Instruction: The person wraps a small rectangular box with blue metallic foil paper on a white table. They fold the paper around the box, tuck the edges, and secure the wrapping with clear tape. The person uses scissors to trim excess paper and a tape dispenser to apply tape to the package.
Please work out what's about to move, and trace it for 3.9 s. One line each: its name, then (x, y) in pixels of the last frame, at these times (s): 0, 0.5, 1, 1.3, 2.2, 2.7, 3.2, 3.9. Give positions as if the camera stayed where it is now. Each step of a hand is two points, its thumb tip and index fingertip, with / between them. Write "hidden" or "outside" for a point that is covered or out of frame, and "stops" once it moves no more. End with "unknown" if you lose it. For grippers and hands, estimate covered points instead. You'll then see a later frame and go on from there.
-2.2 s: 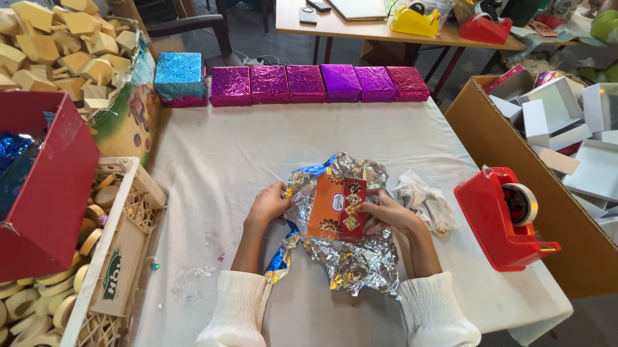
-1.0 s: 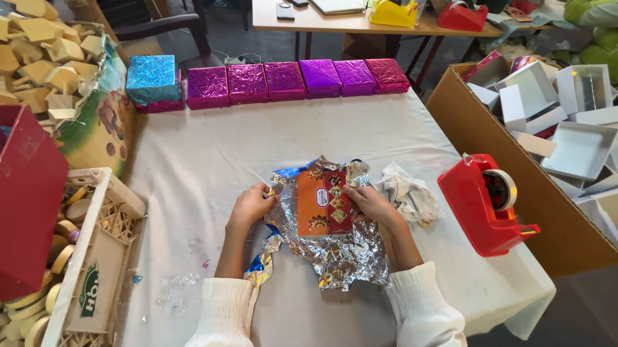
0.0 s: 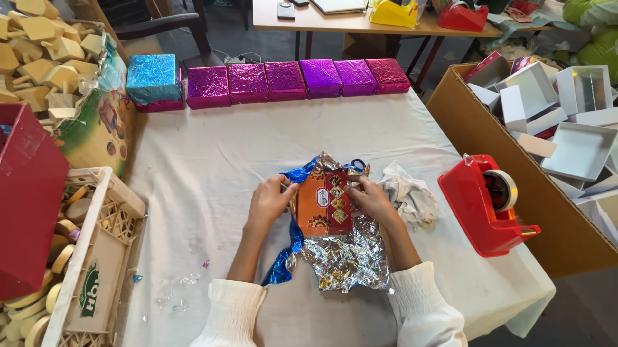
small orange and red box with white underside: (324, 203) (325, 203) (322, 204) (322, 204) (325, 215) (331, 185) (323, 193) (312, 201)
blue and silver metallic foil sheet: (330, 224) (329, 223) (327, 223) (325, 224) (325, 223) (322, 205) (320, 200) (314, 211)
left hand: (296, 186)/(290, 190) (305, 196)/(291, 191) (298, 196)/(288, 194) (285, 196)/(283, 189) (275, 206)/(262, 178) (274, 202)/(262, 174) (273, 202)/(261, 175) (272, 195)/(252, 170)
right hand: (346, 187)/(346, 180) (347, 182)/(350, 176) (349, 179)/(353, 175) (349, 180)/(353, 178) (333, 209)/(338, 183) (336, 193)/(356, 148) (321, 211)/(313, 192) (327, 231)/(310, 190)

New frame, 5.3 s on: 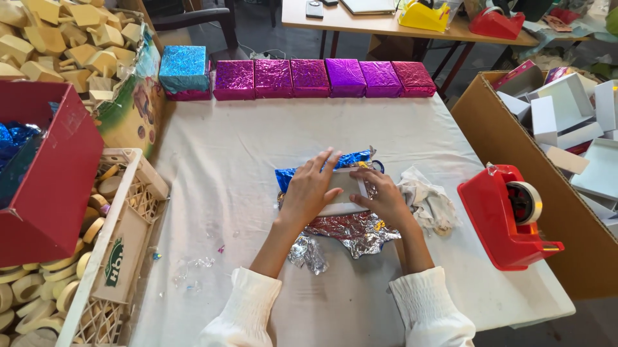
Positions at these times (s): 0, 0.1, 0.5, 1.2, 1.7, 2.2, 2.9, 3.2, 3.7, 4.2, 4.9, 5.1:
left hand: (341, 190)/(341, 160) (333, 191)/(331, 157) (327, 190)/(322, 150) (327, 165)/(320, 125) (329, 186)/(332, 173) (342, 208)/(333, 176) (373, 254)/(352, 221) (360, 251)/(357, 240) (343, 199)/(338, 194) (336, 182)/(331, 178) (346, 200)/(339, 160) (338, 178)/(335, 173)
right hand: (352, 198)/(354, 173) (352, 198)/(354, 172) (352, 190)/(362, 169) (357, 183)/(360, 167) (351, 187)/(349, 165) (351, 186)/(349, 175) (354, 193)/(349, 183) (356, 193)/(349, 182) (375, 178)/(355, 184) (370, 198)/(356, 181) (353, 187)/(360, 182) (357, 183)/(360, 176)

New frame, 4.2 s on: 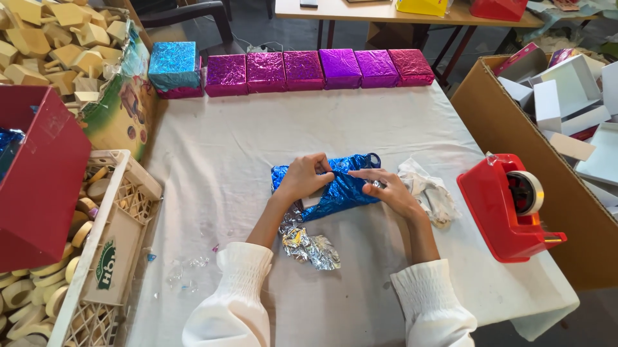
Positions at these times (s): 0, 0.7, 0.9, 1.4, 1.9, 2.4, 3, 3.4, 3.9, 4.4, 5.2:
left hand: (331, 176)/(326, 173) (342, 194)/(334, 154) (333, 173)/(330, 167) (335, 175)/(331, 159) (332, 172)/(325, 157) (333, 172)/(327, 164) (333, 175)/(327, 173) (335, 172)/(327, 155) (333, 171)/(328, 164) (323, 158)/(321, 155) (307, 203)/(304, 198)
right hand: (364, 191)/(352, 175) (349, 181)/(356, 175) (353, 176)/(357, 169) (360, 170)/(363, 168) (367, 161)/(367, 161) (366, 159)/(370, 163) (364, 158)/(369, 159) (366, 158)/(368, 162) (362, 172)/(359, 162) (342, 184)/(336, 170) (340, 185)/(333, 171)

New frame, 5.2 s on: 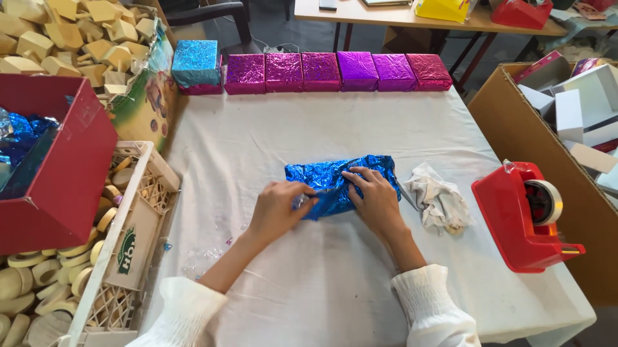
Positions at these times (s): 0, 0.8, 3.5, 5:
small orange and red box with white underside: (340, 189) (340, 190) (330, 185) (329, 194)
left hand: (317, 203)/(314, 198) (309, 173)/(299, 163) outside outside

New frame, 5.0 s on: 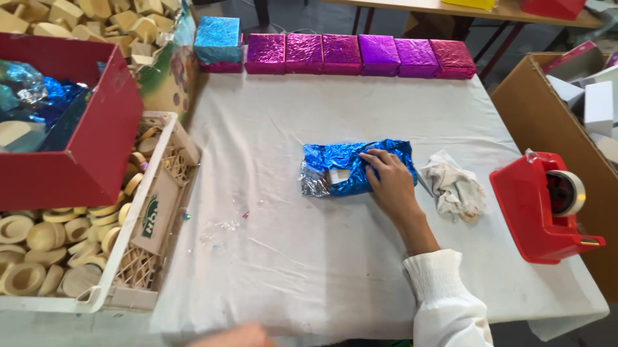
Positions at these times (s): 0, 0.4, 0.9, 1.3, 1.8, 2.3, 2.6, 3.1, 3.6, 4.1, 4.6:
left hand: outside/(276, 335) (357, 151)/(356, 144) (360, 152)/(354, 152) (359, 149)/(352, 151) (358, 148)/(352, 150) (361, 144)/(360, 140) (365, 172)/(361, 157) stops
right hand: (368, 166)/(362, 153) (372, 166)/(366, 152) (383, 157)/(382, 139) (398, 151)/(403, 149) (390, 150)/(394, 142) (368, 167)/(368, 148) (372, 165)/(370, 149) (473, 136)/(485, 121) (586, 203)/(592, 206) (582, 220)/(578, 227) (599, 218)/(590, 220)

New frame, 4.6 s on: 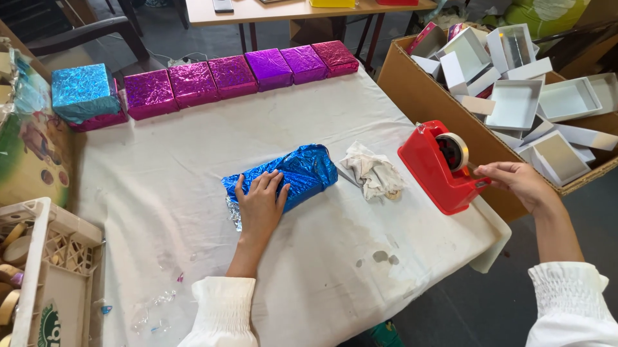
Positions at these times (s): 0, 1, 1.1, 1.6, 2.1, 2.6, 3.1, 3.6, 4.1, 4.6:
piece of clear tape: (473, 172) (480, 192) (479, 194) (470, 211) (413, 193) (279, 172) (276, 172) (274, 173) (273, 166) (276, 166)
left hand: (288, 186)/(280, 175) (287, 185)/(281, 174) (287, 185)/(281, 174) (287, 184)/(280, 172) (286, 184)/(279, 172) (285, 188)/(279, 176) (273, 176)/(271, 173) (270, 172)/(270, 173) (265, 166)/(264, 165) (268, 168)/(267, 167)
right hand: (485, 168)/(480, 171) (494, 196)/(500, 188) (489, 196)/(498, 193) (481, 213)/(490, 213) (427, 193)/(426, 188) (281, 169)/(285, 148) (282, 171)/(284, 150) (279, 175)/(281, 154) (279, 180)/(280, 164) (285, 168)/(286, 168)

